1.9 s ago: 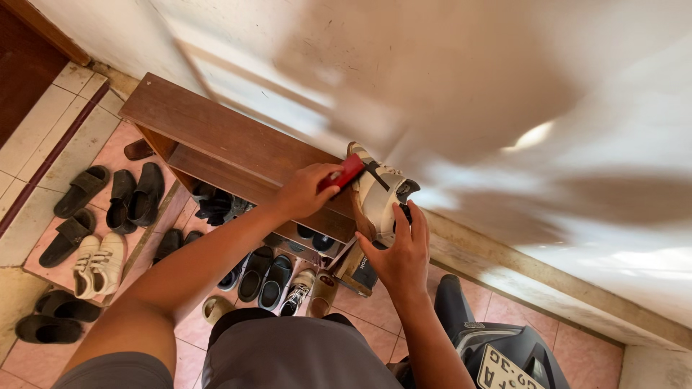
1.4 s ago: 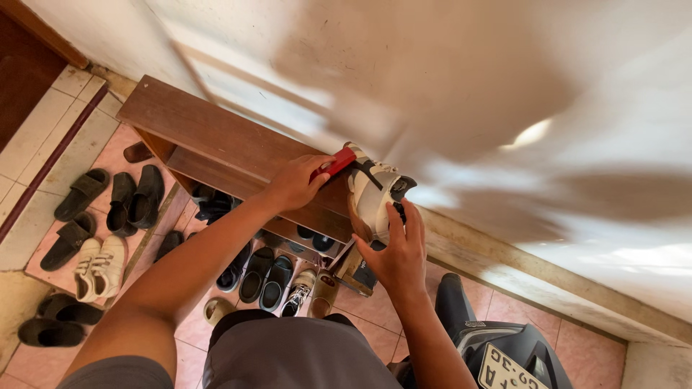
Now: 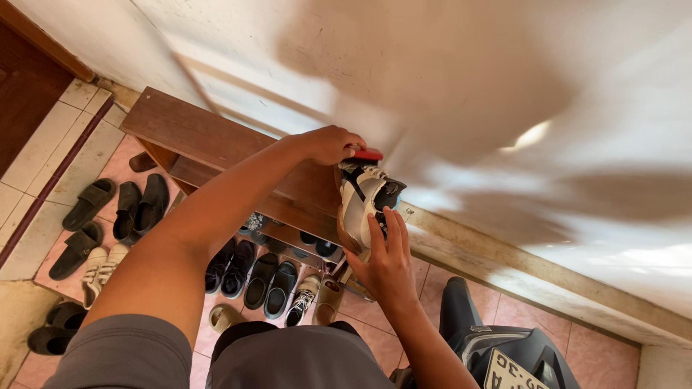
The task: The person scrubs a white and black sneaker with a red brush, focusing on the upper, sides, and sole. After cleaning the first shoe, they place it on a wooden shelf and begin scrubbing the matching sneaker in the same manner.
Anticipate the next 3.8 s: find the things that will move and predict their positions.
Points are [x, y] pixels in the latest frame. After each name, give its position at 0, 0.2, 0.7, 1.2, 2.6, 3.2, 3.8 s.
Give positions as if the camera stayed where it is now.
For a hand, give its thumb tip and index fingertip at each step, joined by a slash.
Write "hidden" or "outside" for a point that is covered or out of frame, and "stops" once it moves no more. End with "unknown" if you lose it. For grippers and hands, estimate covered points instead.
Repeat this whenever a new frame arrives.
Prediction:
red shoe brush: [362, 157] [347, 139] [356, 152] [325, 184] [358, 175] [365, 165] [292, 189]
white and black sneaker: [367, 204] [365, 200] [365, 199] [364, 198] [365, 201] [363, 206] [323, 181]
left hand: [352, 151]/[362, 148] [340, 139]/[347, 137] [345, 157]/[353, 145] [324, 199]/[326, 178] [339, 187]/[351, 168] [348, 166]/[360, 155] [279, 197]/[284, 179]
right hand: [350, 248]/[371, 216] [350, 250]/[371, 216] [348, 247]/[370, 213] [352, 244]/[378, 210] [352, 242]/[376, 210] [348, 247]/[370, 215] [312, 229]/[296, 210]

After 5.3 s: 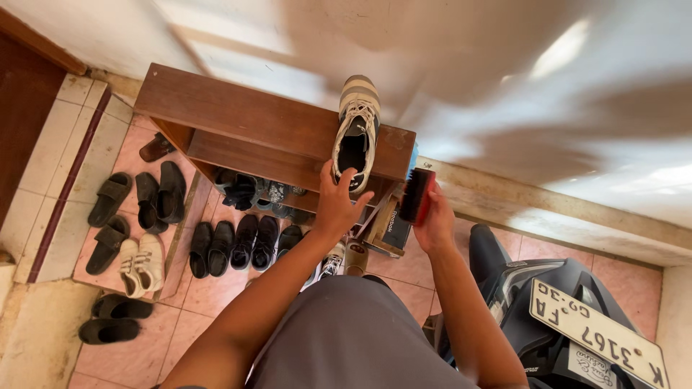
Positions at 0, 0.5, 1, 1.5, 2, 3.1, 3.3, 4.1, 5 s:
red shoe brush: [417, 196] [365, 189] [351, 158] [374, 181] [369, 184] [332, 155] [332, 162] [350, 154] [343, 157]
white and black sneaker: [356, 132] [345, 165] [333, 173] [347, 177] [343, 171] [309, 170] stops
left hand: [369, 192]/[352, 168] [331, 196]/[318, 192] [310, 188]/[306, 181] [349, 237]/[334, 185] [344, 227]/[332, 180] [313, 219]/[279, 168] [313, 218]/[278, 167] [318, 209]/[282, 153] [311, 220]/[286, 166]
right hand: [431, 192]/[419, 174] [371, 207]/[374, 179] [360, 177]/[356, 150] [379, 191]/[380, 166] [372, 193]/[375, 168] [339, 169]/[336, 140] [340, 180]/[335, 151] [354, 164]/[358, 139] [349, 175]/[355, 151]

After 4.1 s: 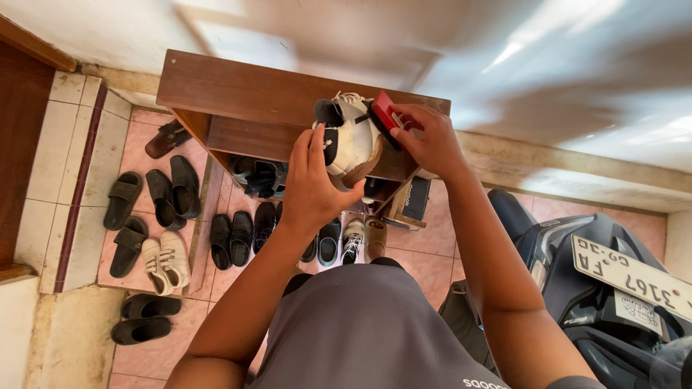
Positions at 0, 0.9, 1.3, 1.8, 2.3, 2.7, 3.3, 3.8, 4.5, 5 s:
red shoe brush: [386, 120] [376, 124] [366, 119] [371, 133] [395, 98] [364, 116] [379, 94] [384, 78] [382, 83] [372, 88]
white and black sneaker: [350, 136] [348, 136] [338, 136] [344, 130] [350, 132] [338, 136] [339, 126] [352, 96] [348, 100] [338, 107]
left hand: [360, 181]/[321, 124] [351, 194]/[321, 140] [344, 190]/[306, 137] [350, 186]/[310, 134] [347, 193]/[313, 143] [327, 198]/[304, 147] [339, 188]/[303, 135] [378, 136]/[324, 84] [379, 132]/[322, 84] [363, 149]/[307, 103]
right hand: [392, 130]/[393, 103] [384, 143]/[387, 117] [377, 137]/[375, 108] [370, 150]/[370, 119] [398, 103]/[400, 81] [376, 129]/[370, 104] [389, 97]/[383, 77] [396, 85]/[386, 62] [395, 81]/[382, 62] [383, 92]/[376, 71]

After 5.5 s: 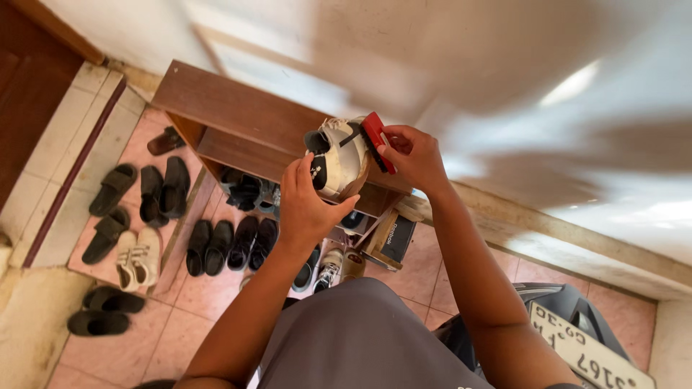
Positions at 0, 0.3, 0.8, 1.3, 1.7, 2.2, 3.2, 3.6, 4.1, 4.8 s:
red shoe brush: [377, 143] [384, 145] [366, 150] [395, 147] [404, 144] [406, 146] [383, 155] [384, 154] [406, 138] [400, 133]
white and black sneaker: [339, 158] [345, 157] [343, 160] [361, 145] [371, 139] [367, 157] [360, 170] stops
left hand: [354, 197]/[310, 151] [356, 201]/[316, 155] [353, 205]/[320, 156] [381, 182]/[351, 123] [393, 179]/[364, 119] [377, 197]/[348, 142] [365, 219]/[340, 167] [355, 223]/[331, 174] [354, 223]/[333, 172] [355, 223]/[339, 172]
right hand: [381, 147]/[384, 130] [383, 151]/[388, 134] [374, 163]/[379, 145] [399, 153]/[403, 135] [410, 149]/[414, 132] [408, 150]/[412, 135] [389, 161]/[391, 143] [393, 164]/[396, 146] [406, 141]/[411, 129] [405, 130]/[407, 120]

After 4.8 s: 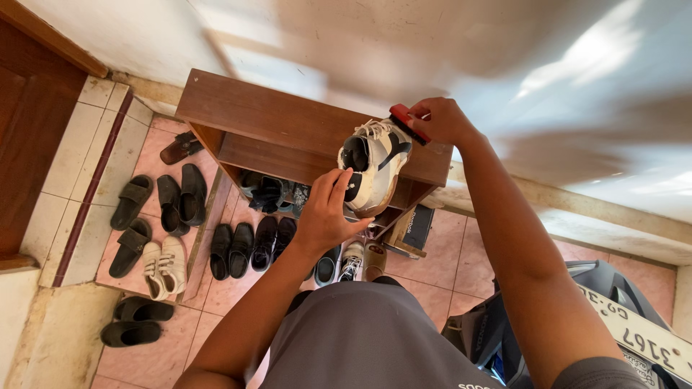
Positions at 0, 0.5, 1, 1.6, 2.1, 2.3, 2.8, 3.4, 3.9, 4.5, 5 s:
red shoe brush: [409, 124] [413, 128] [420, 130] [395, 130] [399, 134] [383, 150] [382, 155] [408, 142] [400, 140] [386, 130] [409, 118]
white and black sneaker: [374, 166] [370, 160] [371, 159] [367, 160] [366, 160] [367, 166] [369, 151] [366, 148] [364, 150] [363, 157] [365, 156]
left hand: [369, 221]/[350, 170] [368, 210]/[340, 160] [369, 208]/[340, 157] [371, 206]/[342, 155] [370, 209]/[345, 158] [373, 210]/[348, 158] [380, 192]/[348, 138] [375, 189]/[342, 136] [372, 192]/[340, 140] [368, 207]/[341, 155] [363, 211]/[338, 161]
right hand: [414, 121]/[415, 111] [418, 127]/[419, 116] [420, 130]/[424, 117] [400, 133]/[403, 118] [397, 138]/[403, 123] [392, 153]/[394, 133] [390, 169]/[392, 145] [410, 148]/[415, 129] [405, 146]/[408, 127] [391, 134]/[390, 118] [409, 122]/[413, 109]

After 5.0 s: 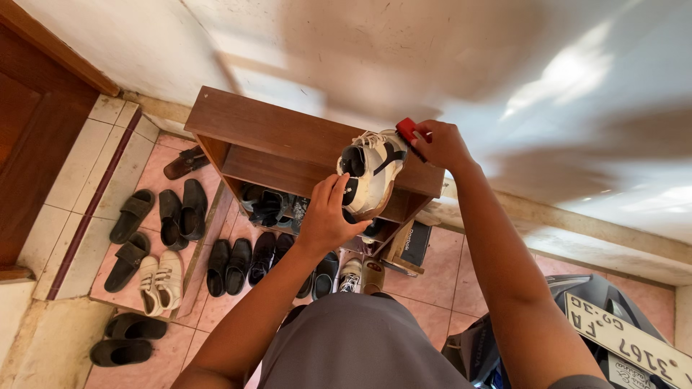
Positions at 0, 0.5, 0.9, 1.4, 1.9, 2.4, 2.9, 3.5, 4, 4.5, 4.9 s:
red shoe brush: [412, 138] [407, 141] [406, 142] [417, 163] [356, 202] [322, 199] [361, 179] [367, 176] [401, 165] [380, 171] [381, 177]
white and black sneaker: [371, 172] [369, 177] [369, 180] [378, 143] [375, 145] [377, 146] [383, 166] [393, 165] [424, 182] [426, 180] [432, 183]
left hand: [368, 225]/[346, 176] [360, 231]/[342, 185] [356, 237]/[342, 193] [364, 196]/[377, 163] [343, 207]/[342, 187] [323, 210]/[325, 196] [359, 198]/[355, 168] [362, 195]/[361, 169] [395, 185]/[400, 158] [383, 185]/[378, 159] [384, 190]/[377, 165]
right hand: [412, 141]/[415, 130] [411, 142]/[413, 130] [413, 144]/[414, 133] [424, 166]/[427, 146] [364, 203]/[363, 179] [379, 193]/[375, 173] [373, 214]/[392, 163] [388, 204]/[415, 150] [419, 214]/[456, 164] [427, 216]/[465, 167] [436, 219]/[477, 173]

